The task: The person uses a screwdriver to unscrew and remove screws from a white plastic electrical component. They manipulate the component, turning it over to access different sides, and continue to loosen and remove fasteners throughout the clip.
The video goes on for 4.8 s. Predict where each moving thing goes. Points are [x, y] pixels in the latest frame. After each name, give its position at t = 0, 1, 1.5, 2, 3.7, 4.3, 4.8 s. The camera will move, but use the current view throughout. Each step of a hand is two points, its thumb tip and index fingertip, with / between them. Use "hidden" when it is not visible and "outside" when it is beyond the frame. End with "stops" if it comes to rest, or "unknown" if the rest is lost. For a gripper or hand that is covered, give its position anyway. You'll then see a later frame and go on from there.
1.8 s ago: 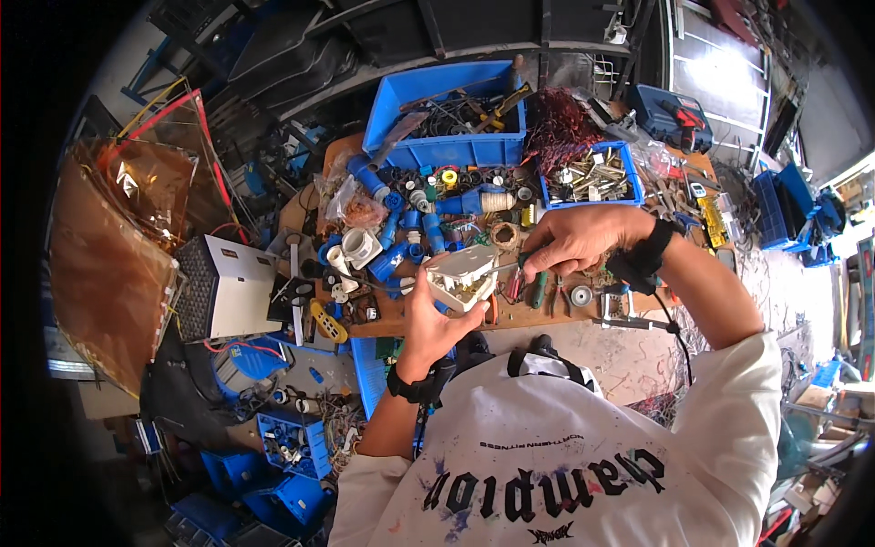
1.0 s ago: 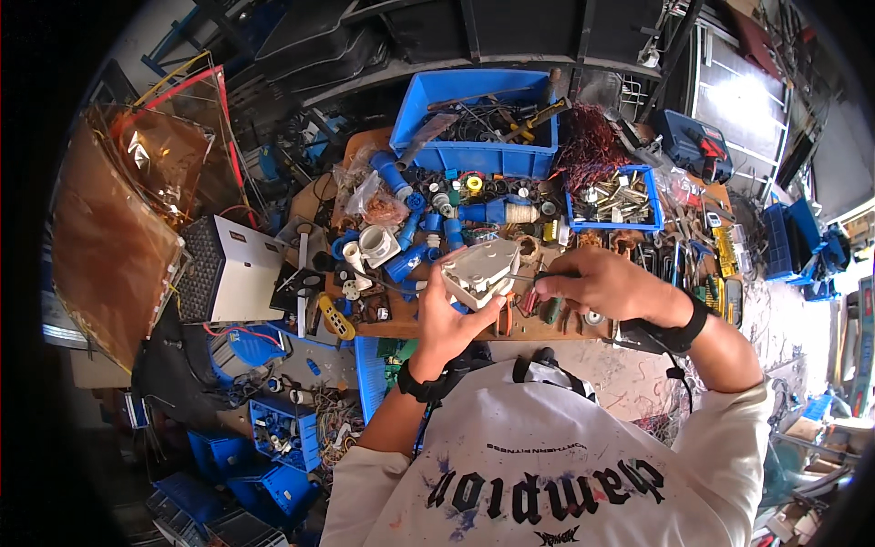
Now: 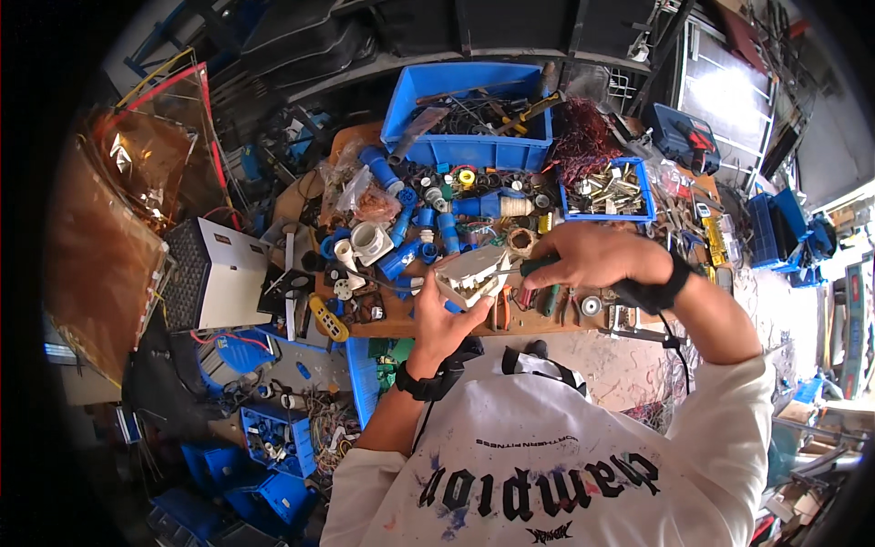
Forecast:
white plastic electrical plug housing: [473, 278] [458, 259] [483, 281] [476, 295] [427, 238] [436, 227] [452, 235]
green-handled screwdriver: [522, 268] [540, 229] [521, 220] [498, 222] [493, 273] [499, 256] [528, 273]
left hand: [490, 301]/[462, 255] [496, 288]/[416, 235] [498, 344]/[429, 254] [423, 264]/[479, 251] [397, 228]/[436, 221] [411, 225]/[442, 212] [395, 216]/[441, 197]
right hand: [531, 285]/[544, 276] [525, 281]/[538, 274] [511, 260]/[526, 267] [487, 267]/[505, 254] [512, 301]/[523, 274] [508, 280]/[528, 265] [540, 294]/[551, 278]

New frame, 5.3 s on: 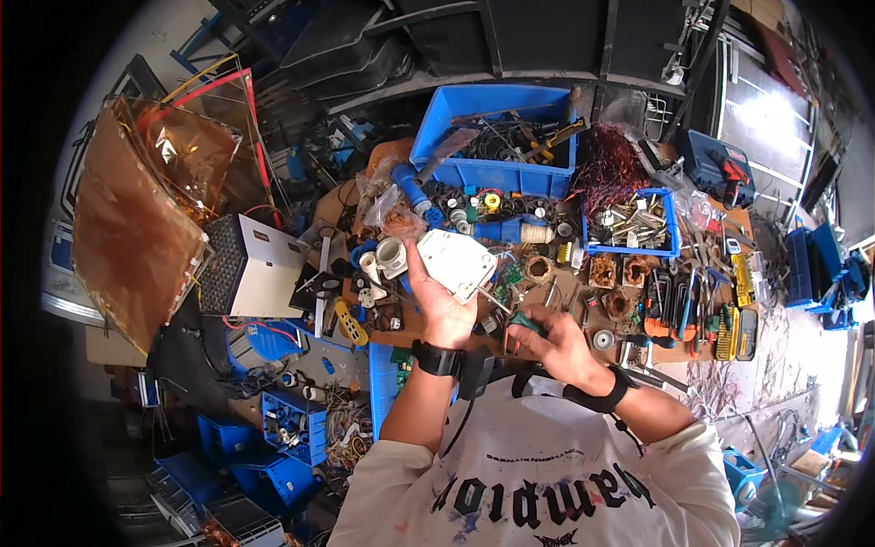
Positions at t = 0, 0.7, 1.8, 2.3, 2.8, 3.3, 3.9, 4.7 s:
white plastic electrical plug housing: [455, 264] [463, 267] [462, 266] [468, 260] [448, 256] [426, 254] [441, 266] [448, 269]
green-handled screwdriver: [511, 315] [525, 285] [497, 274] [506, 259] [482, 274] [502, 321] [555, 300] [579, 288]
left hand: [404, 244]/[438, 235] [411, 244]/[449, 241] [413, 245]/[457, 239] [417, 234]/[459, 226] [396, 236]/[442, 224] [393, 236]/[427, 226] [398, 239]/[449, 227] [408, 236]/[458, 228]
right hand: [513, 331]/[516, 325] [536, 300]/[547, 293] [511, 292]/[526, 278] [529, 277]/[547, 259] [513, 303]/[523, 287] [555, 350]/[561, 337] [579, 329]/[596, 312] [610, 313]/[619, 296]

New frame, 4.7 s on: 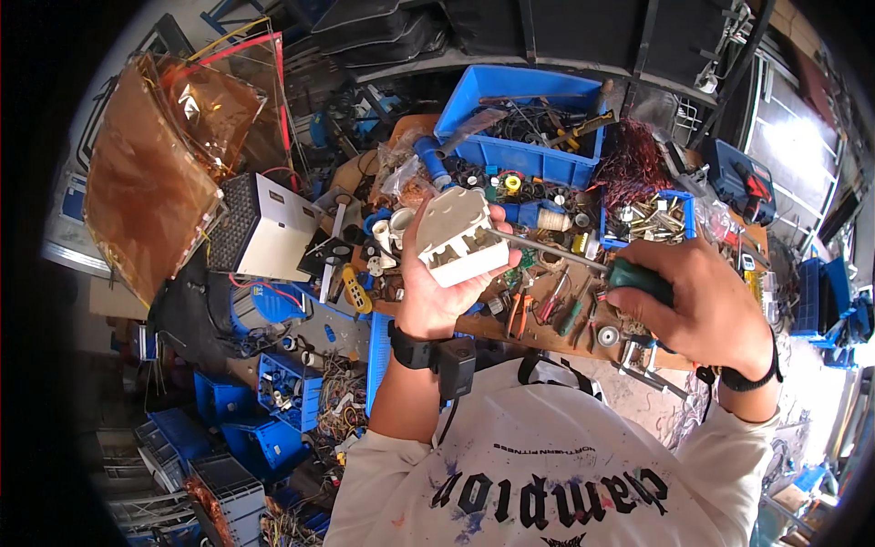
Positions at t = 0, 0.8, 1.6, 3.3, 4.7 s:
white plastic electrical plug housing: [461, 235] [466, 247] [469, 248] [474, 234] [461, 216]
green-handled screwdriver: [595, 265] [618, 292] [596, 294] [556, 281] [528, 237]
left hand: [424, 198]/[476, 194] [418, 204]/[478, 202] [426, 208]/[484, 207] [408, 206]/[469, 189] [403, 199]/[436, 192]
right hand: [625, 296]/[635, 280] [655, 326]/[656, 299] [623, 328]/[641, 311] [575, 317]/[604, 303] [533, 257]/[550, 259]

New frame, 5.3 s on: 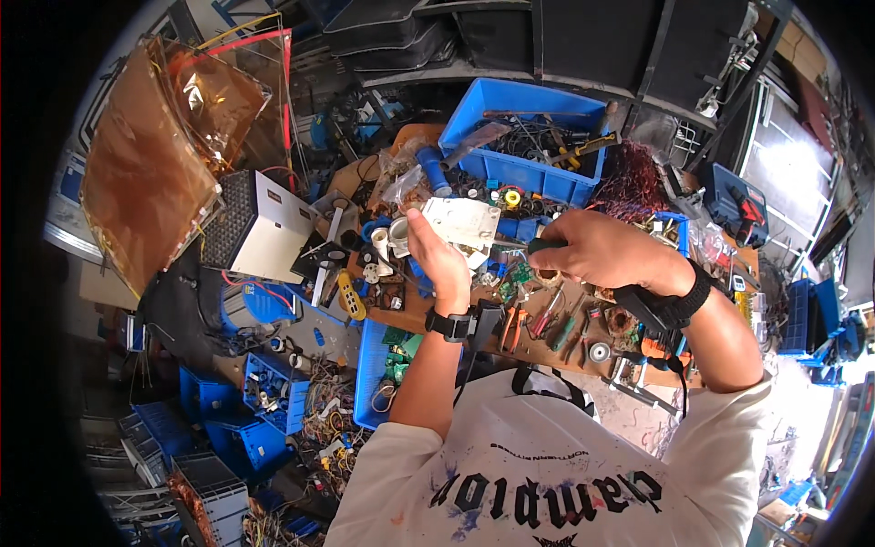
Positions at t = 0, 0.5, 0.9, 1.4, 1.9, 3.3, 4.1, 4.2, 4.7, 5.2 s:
white plastic electrical plug housing: [461, 228] [463, 232] [459, 229] [406, 201] [418, 213] [343, 249] [342, 273] [345, 273] [384, 244] [400, 268]
green-handled screwdriver: [526, 246] [521, 244] [531, 272] [543, 296] [506, 280] [475, 328] [481, 333] [480, 331] [500, 279] [442, 241]
left hand: [404, 214]/[437, 212] [409, 221]/[434, 210] [395, 217]/[428, 200] [351, 177]/[392, 165] [386, 189]/[413, 187] [368, 293]/[311, 221] [358, 322]/[316, 252] [360, 325]/[318, 252] [335, 240]/[385, 209] [352, 248]/[421, 224]
right hand: [535, 264]/[556, 264] [529, 260]/[553, 259] [541, 294]/[548, 280] [553, 329]/[572, 305] [515, 313]/[527, 286] [481, 364]/[492, 327] [484, 375]/[499, 336] [484, 370]/[499, 331] [493, 328]/[513, 295] [431, 298]/[445, 253]

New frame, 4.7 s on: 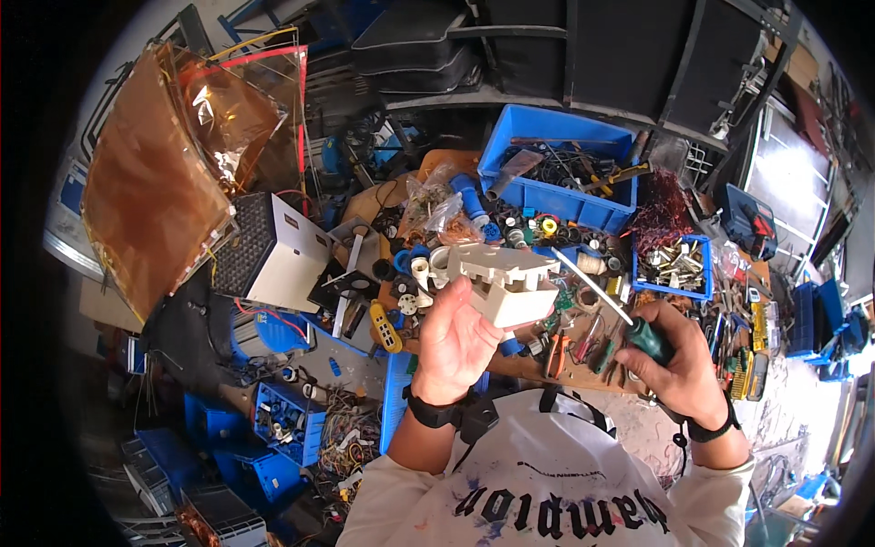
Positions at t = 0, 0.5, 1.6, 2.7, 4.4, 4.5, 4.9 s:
white plastic electrical plug housing: [505, 283] [537, 310] [545, 321] [535, 311] [514, 304] [513, 305] [518, 296]
green-handled screwdriver: [621, 315] [595, 284] [557, 337] [653, 350] [613, 370] [610, 370] [615, 363]
left hand: [455, 279]/[493, 244] [471, 287]/[538, 263] [549, 347]/[549, 276] [495, 315]/[535, 265] [455, 320]/[514, 262] [454, 320]/[512, 263] [465, 320]/[513, 248]
right hand: [618, 360]/[632, 329] [585, 339]/[598, 295] [581, 356]/[586, 322] [670, 383]/[676, 345] [619, 404]/[633, 366] [616, 406]/[629, 367] [621, 400]/[634, 360]

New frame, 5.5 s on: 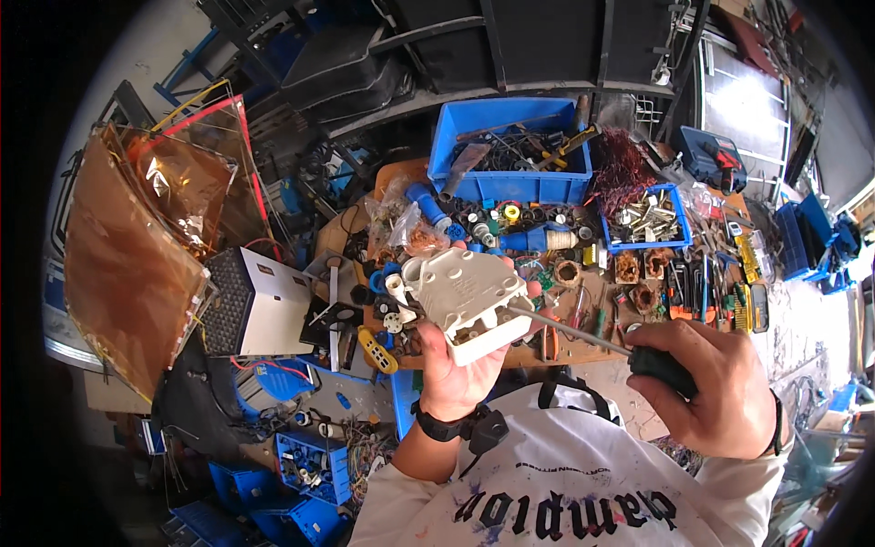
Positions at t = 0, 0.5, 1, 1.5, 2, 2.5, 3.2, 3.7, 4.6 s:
white plastic electrical plug housing: [469, 301] [484, 297] [478, 273] [476, 259] [474, 235] [473, 216] [479, 219] [480, 224] [495, 247]
green-handled screwdriver: [615, 349] [590, 337] [619, 327] [573, 284] [552, 267] [525, 265] [549, 255] [552, 271] [566, 250]
left hand: [401, 326]/[467, 249] [399, 309]/[488, 251] [415, 271]/[490, 240] [478, 260]/[479, 227] [412, 226]/[462, 197] [417, 199]/[447, 188] [429, 191]/[483, 186] [427, 199]/[466, 190] [455, 216]/[483, 214]
right hand: [641, 381]/[646, 338] [612, 370]/[618, 328] [647, 365]/[645, 318] [608, 319]/[615, 285] [567, 299]/[587, 274] [526, 284]/[538, 266] [554, 274]/[563, 257] [556, 285]/[561, 269] [572, 262]/[580, 250]

